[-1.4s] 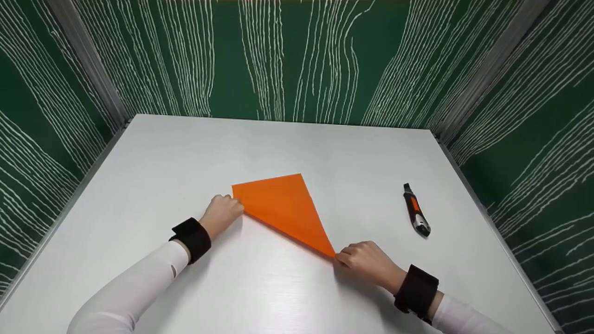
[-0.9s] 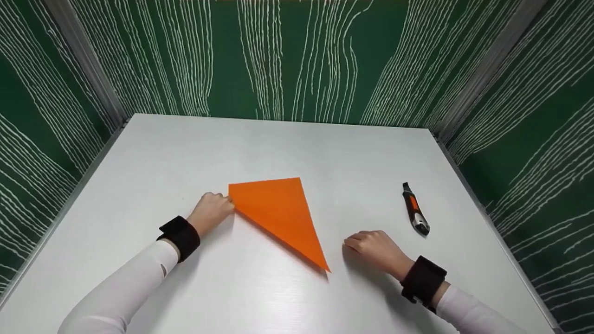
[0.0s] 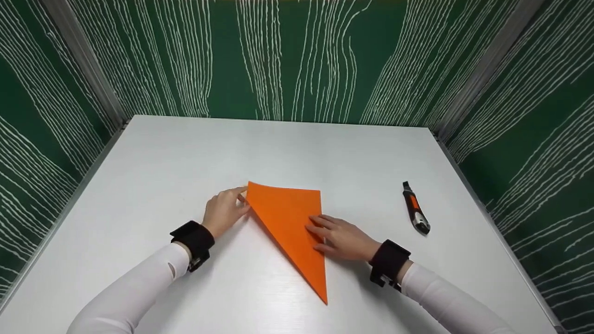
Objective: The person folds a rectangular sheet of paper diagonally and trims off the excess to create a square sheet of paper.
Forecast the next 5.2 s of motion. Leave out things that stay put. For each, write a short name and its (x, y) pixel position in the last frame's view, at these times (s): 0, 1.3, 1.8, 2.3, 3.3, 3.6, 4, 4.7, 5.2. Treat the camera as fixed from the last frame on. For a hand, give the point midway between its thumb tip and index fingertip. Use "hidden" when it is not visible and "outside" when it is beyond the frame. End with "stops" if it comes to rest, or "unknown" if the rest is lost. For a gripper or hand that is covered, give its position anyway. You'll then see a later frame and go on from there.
orange paper sheet: (294, 225) (292, 218) (296, 210) (302, 211) (309, 220) (309, 224) (311, 238) (315, 242) (317, 241)
left hand: (261, 197) (270, 202) (274, 197) (275, 197) (276, 205) (278, 207) (277, 210) stops
right hand: (323, 234) (337, 225) (338, 213) (338, 214) (350, 213) (351, 215) (347, 217) (350, 217) (346, 212)

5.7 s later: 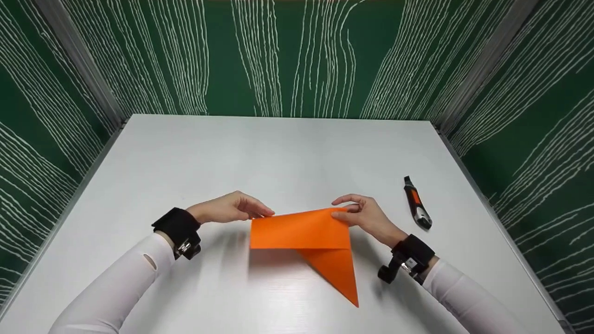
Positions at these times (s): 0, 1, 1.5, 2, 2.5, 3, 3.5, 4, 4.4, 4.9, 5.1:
orange paper sheet: (318, 241) (312, 245) (309, 245) (308, 246) (307, 244) (305, 244) (305, 245) (310, 247) (310, 247) (310, 245) (311, 242)
left hand: (273, 214) (312, 219) (315, 220) (313, 221) (313, 219) (312, 219) (312, 220) (317, 221) (322, 217) (323, 214) (320, 212)
right hand: (344, 208) (337, 211) (336, 211) (336, 213) (339, 211) (339, 211) (339, 213) (329, 215) (327, 214) stops

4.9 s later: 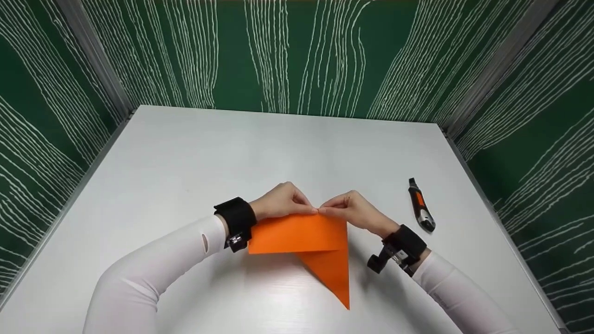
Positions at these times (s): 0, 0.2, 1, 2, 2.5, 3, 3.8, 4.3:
orange paper sheet: (313, 242) (314, 240) (318, 239) (326, 236) (328, 236) (332, 237) (327, 234) (325, 231)
left hand: (327, 212) (324, 210) (313, 212) (298, 211) (293, 209) (290, 211) (285, 207) (282, 203)
right hand: (330, 210) (332, 208) (338, 207) (348, 204) (351, 204) (352, 206) (359, 203) (364, 201)

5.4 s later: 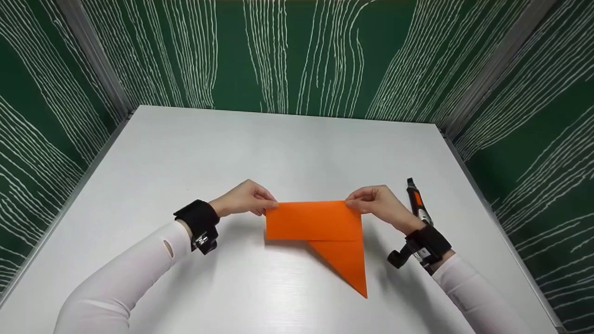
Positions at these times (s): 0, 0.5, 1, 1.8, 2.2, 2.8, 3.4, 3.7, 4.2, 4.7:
orange paper sheet: (326, 233) (325, 235) (323, 238) (323, 241) (320, 243) (321, 246) (320, 246) (321, 245) (320, 246) (307, 247)
left hand: (288, 206) (290, 208) (296, 207) (303, 210) (306, 211) (312, 212) (318, 212) (320, 211) (320, 212) (300, 213)
right hand: (358, 202) (355, 203) (351, 206) (343, 207) (338, 212) (332, 212) (328, 213) (325, 212) (325, 213) (343, 215)

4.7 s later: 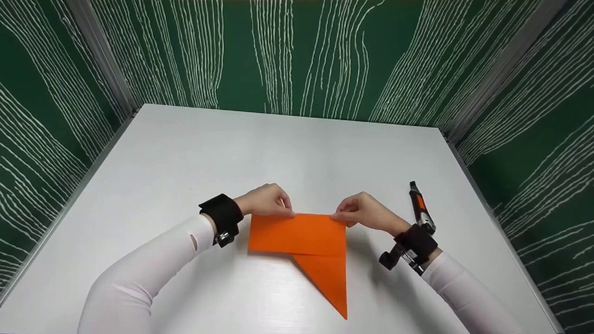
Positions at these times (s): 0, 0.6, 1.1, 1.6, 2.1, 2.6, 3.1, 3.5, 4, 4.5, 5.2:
orange paper sheet: (309, 249) (318, 247) (316, 244) (314, 243) (312, 239) (305, 237) (295, 228) (287, 231) stops
left hand: (303, 214) (284, 221) (279, 216) (276, 211) (275, 206) (275, 198) (290, 199) (297, 204) (304, 205) stops
right hand: (345, 218) (350, 212) (356, 214) (357, 215) (356, 214) (352, 216) (343, 218) (336, 231) (328, 247) (316, 238) (312, 235)

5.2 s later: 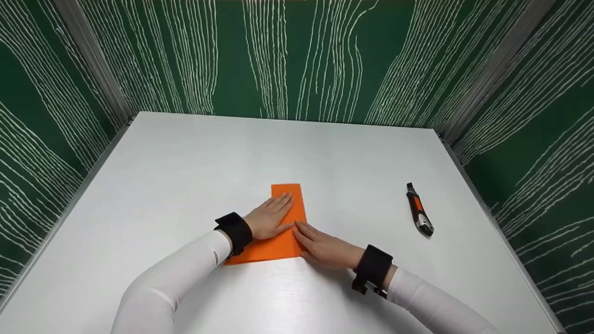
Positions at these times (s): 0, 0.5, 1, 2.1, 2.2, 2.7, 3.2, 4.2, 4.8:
orange paper sheet: (281, 234) (288, 221) stops
black and orange utility knife: (420, 211) (420, 211) (420, 211) (419, 210) (419, 210) (419, 209) (418, 208) (332, 231) (305, 266)
left hand: (306, 210) (298, 216) stops

